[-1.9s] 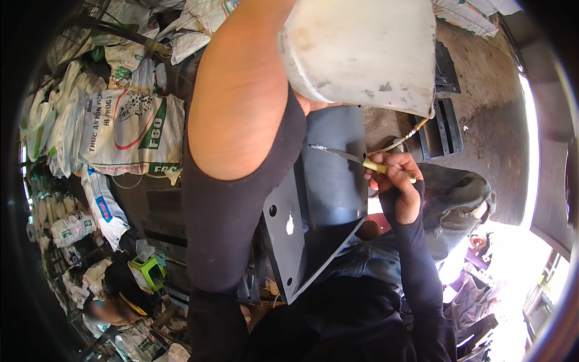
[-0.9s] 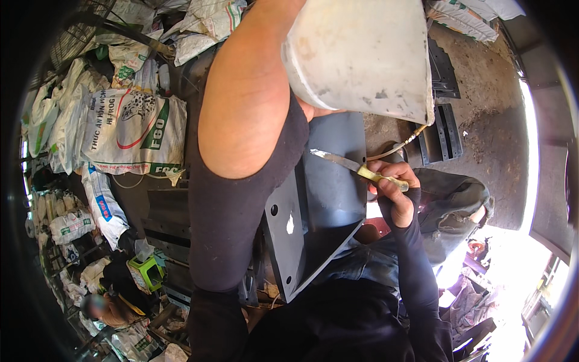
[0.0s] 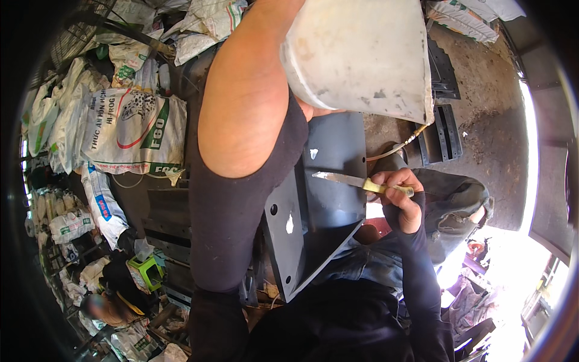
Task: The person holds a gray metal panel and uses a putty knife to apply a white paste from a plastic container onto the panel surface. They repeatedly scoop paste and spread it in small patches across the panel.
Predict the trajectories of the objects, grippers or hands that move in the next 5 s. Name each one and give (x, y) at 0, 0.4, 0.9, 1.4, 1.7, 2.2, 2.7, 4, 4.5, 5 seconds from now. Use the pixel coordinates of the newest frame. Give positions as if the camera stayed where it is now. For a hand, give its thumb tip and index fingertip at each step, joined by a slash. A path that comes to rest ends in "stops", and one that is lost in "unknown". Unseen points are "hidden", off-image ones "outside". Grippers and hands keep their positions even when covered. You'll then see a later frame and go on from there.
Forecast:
yellow-handled knife: (364, 184) (358, 190) (357, 192) (358, 192) (366, 170) (360, 169) (361, 169) (358, 167) (360, 169) (445, 177)
right hand: (390, 194)/(388, 189) (384, 199)/(382, 195) (383, 202)/(382, 199) (384, 202)/(382, 198) (391, 183)/(391, 179) (386, 178)/(384, 174) (386, 178)/(384, 174) (383, 179)/(381, 175) (384, 179)/(382, 175) (471, 203)/(466, 187)

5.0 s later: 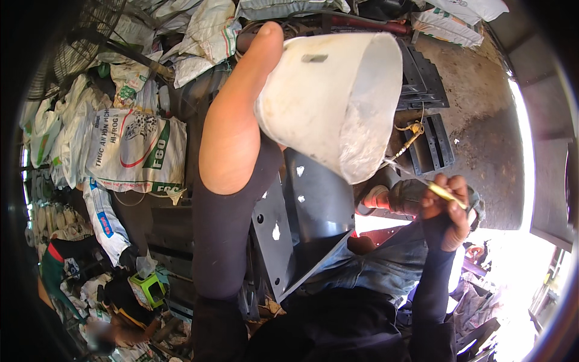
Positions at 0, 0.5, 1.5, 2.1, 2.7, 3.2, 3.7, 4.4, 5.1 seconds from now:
white plastic container: (331, 101) (343, 141) (354, 179) (354, 179) (350, 168) (347, 156) (355, 157) (345, 152) (345, 144)
yellow-handled knife: (427, 184) (435, 245) (410, 238) (411, 236) (430, 252) (390, 288) (415, 245) (402, 275) (430, 232)
left hand: (256, 28)/(356, 29) (299, 63)/(346, 65) (343, 92)/(368, 122) (342, 95)/(368, 119) (326, 81)/(361, 109) (317, 78)/(352, 93) (336, 90)/(356, 94) (314, 83)/(344, 89) (307, 71)/(345, 84)
right hand: (453, 205)/(449, 191) (443, 294)/(468, 263) (403, 267)/(430, 247) (407, 269)/(433, 246) (448, 276)/(455, 257) (391, 311)/(405, 313) (456, 260)/(449, 244) (399, 306)/(415, 300) (461, 254)/(456, 243)

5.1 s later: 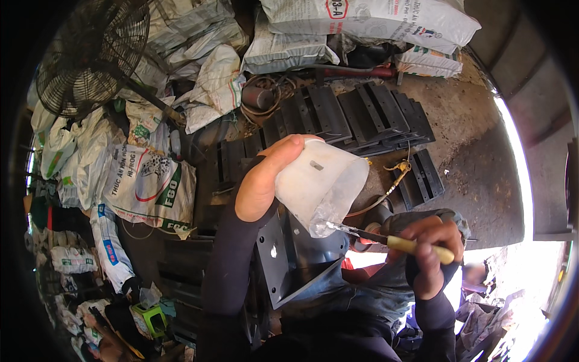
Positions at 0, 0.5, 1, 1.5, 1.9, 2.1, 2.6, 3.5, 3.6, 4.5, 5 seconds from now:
white plastic container: (321, 185) (319, 184) (323, 185) (319, 184) (323, 188) (322, 189) (319, 185) (353, 185) (353, 190) (338, 179) (335, 179)
yellow-handled knife: (390, 242) (385, 275) (379, 241) (363, 275) (376, 255) (377, 247) (370, 267) (395, 213) (396, 214) (400, 226) (383, 221)
left hand: (291, 136)/(321, 141) (290, 135)/(320, 141) (296, 142)/(320, 140) (289, 138)/(318, 138) (298, 143)/(325, 141) (297, 143)/(325, 142) (290, 138)/(321, 138) (341, 173)/(329, 147) (352, 186)/(339, 147) (341, 182)/(330, 146) (343, 183)/(329, 145)
right hand: (418, 256)/(415, 249) (391, 303)/(403, 293) (417, 235)/(407, 237) (367, 301)/(375, 299) (396, 275)/(398, 268) (410, 253)/(405, 248) (383, 291)/(391, 283) (383, 182)/(390, 196) (382, 184)/(391, 197) (431, 243)/(429, 224) (410, 236)/(411, 226)

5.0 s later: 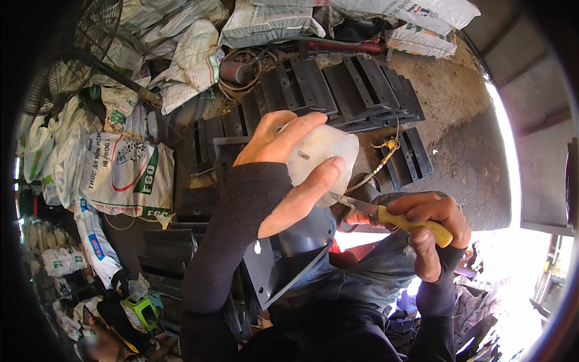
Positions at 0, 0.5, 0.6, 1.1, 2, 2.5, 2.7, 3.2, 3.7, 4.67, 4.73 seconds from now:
white plastic container: (324, 161) (320, 164) (311, 157) (297, 147) (299, 148) (298, 148) (299, 149) (299, 149) (299, 149) (300, 154) (300, 154)
yellow-handled knife: (382, 214) (394, 207) (393, 215) (338, 213) (334, 218) (334, 220) (333, 220) (331, 219) (331, 220) (333, 226) (333, 227)
left hand: (334, 166)/(316, 120) (321, 157)/(308, 122) (314, 148)/(298, 116) (299, 131)/(281, 107) (302, 132)/(282, 108) (301, 132)/(282, 109) (302, 132)/(282, 109) (302, 132)/(282, 109) stops
right hand: (417, 234)/(413, 218) (449, 187)/(422, 192) (440, 197)/(415, 200) (370, 217)/(355, 213) (352, 232)/(345, 223) (353, 235)/(349, 226) (351, 236)/(347, 227) (350, 233)/(345, 224) (349, 232)/(346, 224) (352, 235)/(348, 229) (353, 237)/(349, 230)

